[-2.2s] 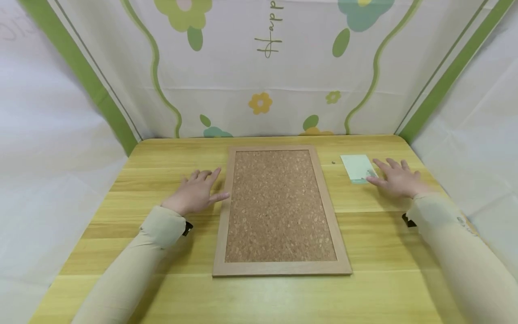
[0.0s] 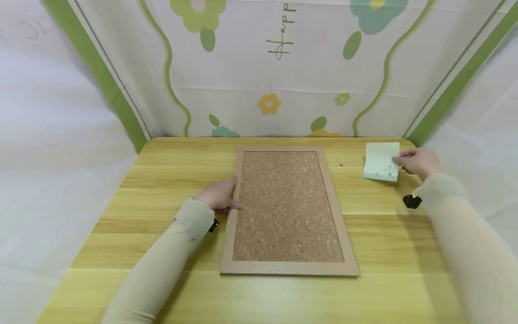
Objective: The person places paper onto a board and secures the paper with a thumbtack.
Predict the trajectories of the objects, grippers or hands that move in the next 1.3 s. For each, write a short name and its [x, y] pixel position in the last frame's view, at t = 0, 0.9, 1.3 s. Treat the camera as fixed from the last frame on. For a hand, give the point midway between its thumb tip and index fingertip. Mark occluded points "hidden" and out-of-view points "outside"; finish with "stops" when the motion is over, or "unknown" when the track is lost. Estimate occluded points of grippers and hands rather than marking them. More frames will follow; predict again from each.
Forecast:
pale green note paper: [381, 162] [360, 152] [338, 168]
right hand: [398, 158] [376, 150] [352, 164]

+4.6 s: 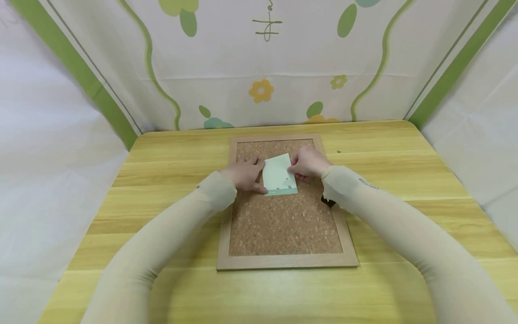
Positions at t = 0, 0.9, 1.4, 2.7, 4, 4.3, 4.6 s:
small metal thumbtack: [338, 151] [338, 151] hidden [338, 151] [337, 143] [331, 145] [321, 153]
right hand: [293, 173] [295, 175] [313, 147] [344, 151] [341, 143] [337, 147] [326, 153]

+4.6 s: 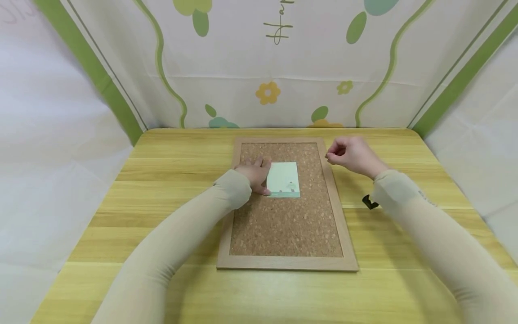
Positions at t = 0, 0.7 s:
small metal thumbtack: [326, 157] [311, 164]
right hand: [331, 157] [313, 170]

